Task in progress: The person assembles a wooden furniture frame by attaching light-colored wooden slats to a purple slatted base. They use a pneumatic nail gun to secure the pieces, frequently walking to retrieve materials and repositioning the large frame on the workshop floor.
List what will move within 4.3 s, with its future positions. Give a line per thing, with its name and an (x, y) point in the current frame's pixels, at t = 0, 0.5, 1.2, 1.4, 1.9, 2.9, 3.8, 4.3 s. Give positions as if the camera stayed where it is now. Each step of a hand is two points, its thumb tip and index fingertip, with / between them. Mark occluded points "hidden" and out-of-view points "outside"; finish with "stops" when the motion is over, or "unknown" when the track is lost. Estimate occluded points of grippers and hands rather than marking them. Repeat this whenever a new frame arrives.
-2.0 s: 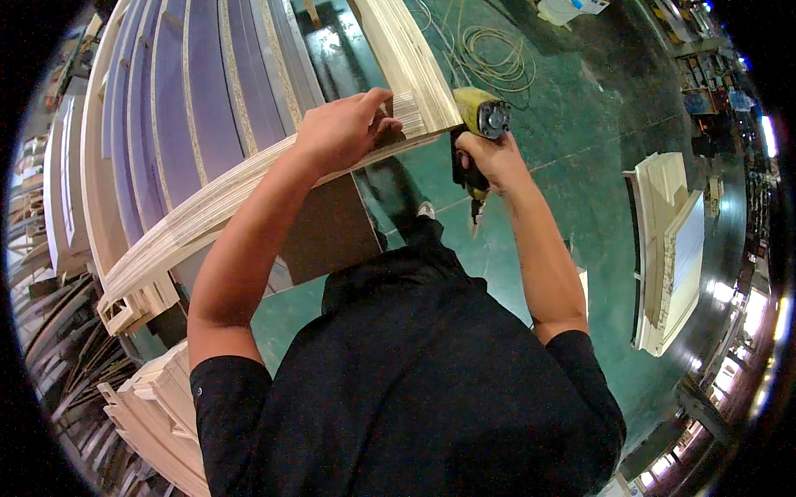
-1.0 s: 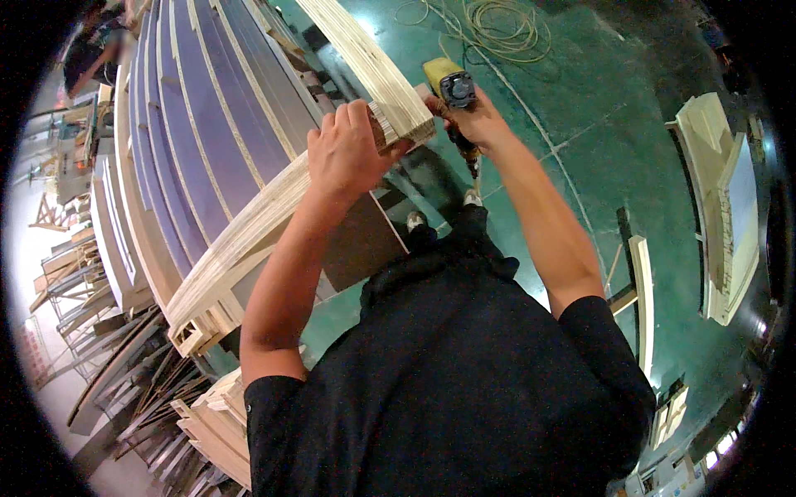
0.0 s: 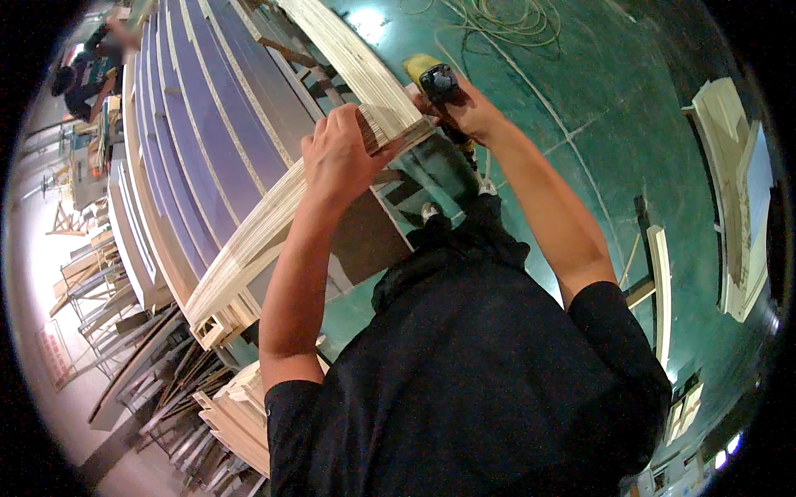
yellow pneumatic nail gun: (432, 81) (444, 81) (468, 79) (504, 93) (421, 110) (441, 126) (491, 300) (466, 326)
left hand: (395, 144)/(357, 112) (404, 144)/(372, 92) (383, 139)/(393, 52) (390, 142)/(395, 56) (394, 130)/(400, 52) (396, 120)/(404, 56) (329, 279)/(327, 256) (196, 307)/(188, 303)
right hand: (431, 93)/(417, 72) (432, 98)/(426, 87) (447, 98)/(457, 95) (475, 119)/(491, 108) (400, 146)/(410, 119) (420, 164)/(431, 145) (478, 302)/(481, 301) (457, 337)/(467, 335)

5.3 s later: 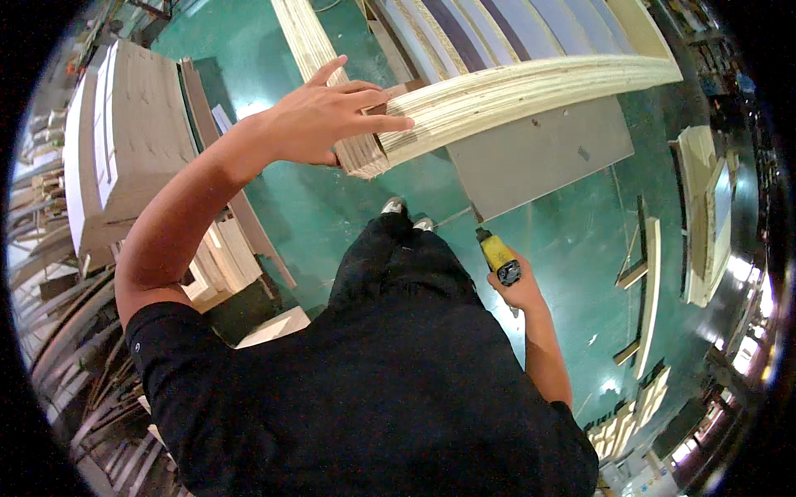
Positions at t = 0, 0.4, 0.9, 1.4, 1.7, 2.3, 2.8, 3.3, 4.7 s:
yellow pneumatic nail gun: (500, 258) (486, 268) (478, 276) (430, 202) (441, 194) (441, 201) (436, 189) (446, 197) (392, 160)
left hand: (332, 153)/(412, 123) (337, 157)/(413, 132) (340, 155)/(387, 116) (343, 147)/(392, 114) (351, 145)/(390, 120) (331, 154)/(384, 118) (333, 156)/(386, 123) (329, 127)/(379, 113) (335, 139)/(398, 127)
right hand: (487, 278)/(500, 249) (474, 287)/(484, 264) (445, 291)/(473, 258) (409, 237)/(436, 173) (413, 223)/(447, 172) (400, 183)/(447, 181) (394, 182)/(457, 171) (408, 183)/(465, 178) (355, 191)/(383, 162)

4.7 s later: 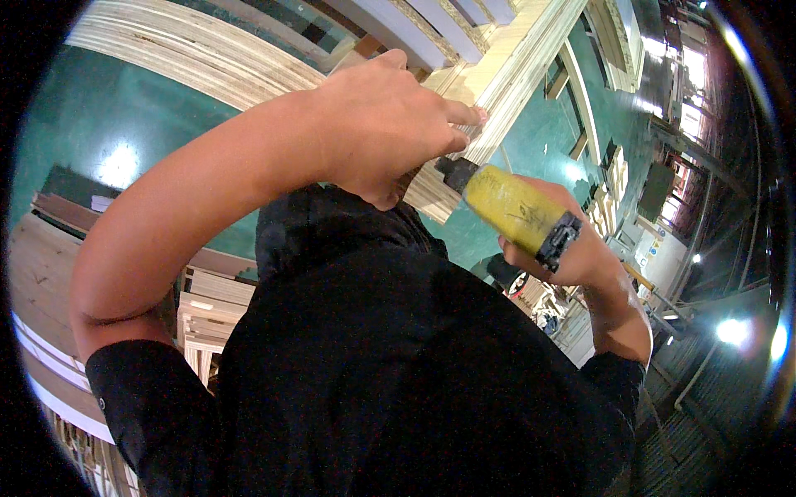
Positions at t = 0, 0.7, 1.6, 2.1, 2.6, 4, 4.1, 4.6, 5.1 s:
yellow pneumatic nail gun: (515, 212) (515, 226) (522, 157) (553, 151) (563, 38) hidden outside outside outside
left hand: (372, 183)/(447, 140) (381, 156)/(441, 128) (553, 33)/(549, 20) outside outside outside outside outside outside
right hand: (502, 258)/(506, 216) (508, 255)/(498, 217) (516, 164)/(516, 163) (547, 153)/(547, 156) (562, 43)/(563, 42) outside outside outside outside

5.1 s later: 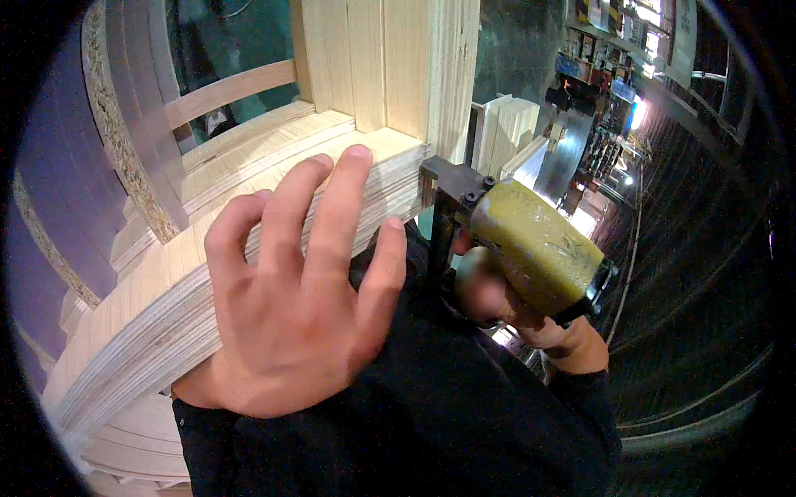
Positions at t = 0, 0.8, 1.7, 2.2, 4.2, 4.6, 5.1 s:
yellow pneumatic nail gun: (532, 248) (530, 243) (472, 145) (430, 103) (497, 55) (509, 66) (497, 65)
left hand: (362, 278)/(395, 222) (363, 284)/(377, 232) (376, 239)/(406, 190) (355, 224)/(382, 172) (366, 184)/(366, 171) (370, 185)/(363, 176) (367, 184)/(358, 176)
right hand: (463, 313)/(467, 218) (469, 293)/(467, 215) (459, 149)/(457, 143) (420, 107)/(421, 107) (507, 88)/(547, 57) (525, 90)/(557, 80) (520, 90)/(543, 82)

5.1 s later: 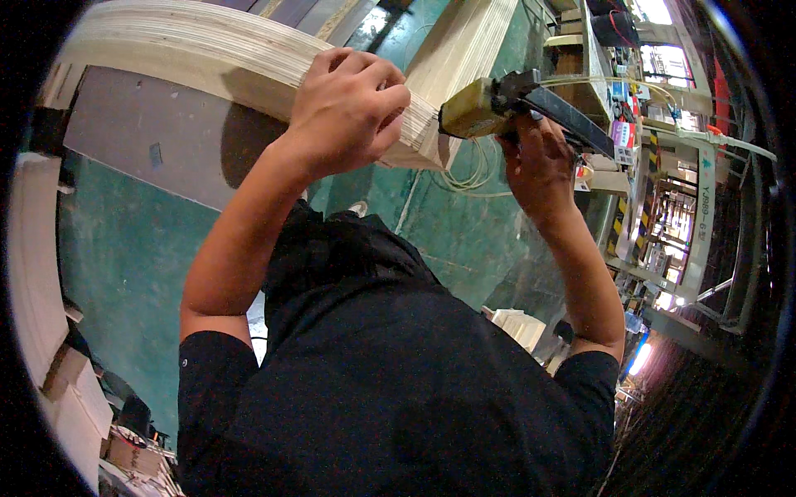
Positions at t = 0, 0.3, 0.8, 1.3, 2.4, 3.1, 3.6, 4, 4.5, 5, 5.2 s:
yellow pneumatic nail gun: (488, 109) (482, 111) (478, 111) (511, 178) (582, 68) (600, 54) (586, 71) hidden hidden hidden hidden
left hand: (395, 113)/(394, 102) (395, 114)/(394, 102) (393, 115)/(392, 102) (406, 147)/(422, 126) (494, 37)/(484, 38) (493, 6)/(485, 6) outside outside (533, 18)/(527, 20) (527, 21)/(523, 24) (525, 13)/(523, 16)
right hand: (504, 139)/(512, 117) (506, 139)/(510, 117) (502, 141)/(510, 120) (499, 199)/(520, 181) (575, 63)/(576, 66) (599, 51)/(598, 54) (582, 70)/(589, 75) (621, 41)/(616, 40) (621, 18)/(624, 23) (614, 20)/(620, 27) (621, 24)/(625, 34)

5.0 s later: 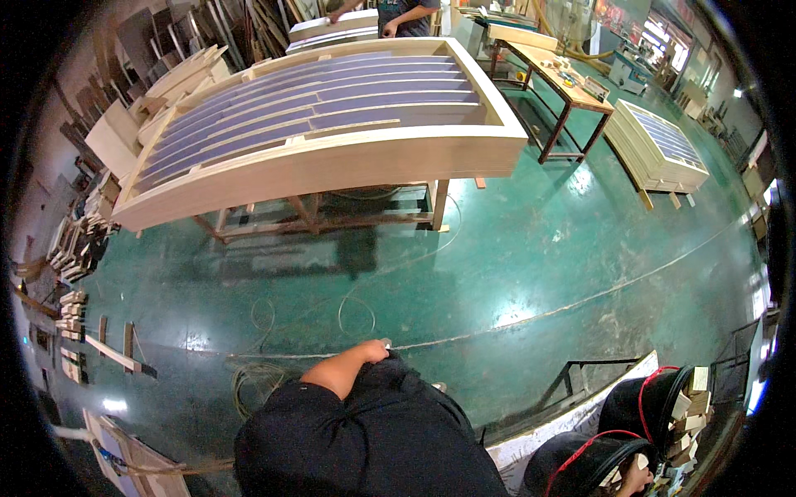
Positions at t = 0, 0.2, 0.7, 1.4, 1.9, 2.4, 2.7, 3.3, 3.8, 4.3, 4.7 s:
small plywood block: hidden hidden (627, 477) (650, 475) (380, 272) (282, 256) (256, 237) (192, 171) (204, 175) (206, 173) (201, 178)
small plywood block: hidden hidden hidden hidden (359, 299) (343, 187) (314, 136) (290, 144) (299, 152) (304, 149) (294, 150)
left hand: (385, 357)/(379, 357) (397, 347)/(393, 350) (381, 338)/(377, 342) (415, 333)/(413, 335) (371, 267)/(386, 260) (270, 253)/(287, 246) (253, 234)/(258, 229) (194, 166)/(191, 159) (203, 179)/(200, 170) (205, 179)/(200, 167) (202, 185)/(197, 172)
right hand: (637, 455)/(644, 471) (649, 466)/(640, 488) (639, 470)/(622, 474) (652, 477)/(665, 472) (363, 325)/(373, 274) (359, 168)/(344, 175) (307, 147)/(318, 127) (287, 155)/(293, 132) (299, 155)/(303, 139) (301, 152)/(311, 134) (295, 149)/(303, 137)

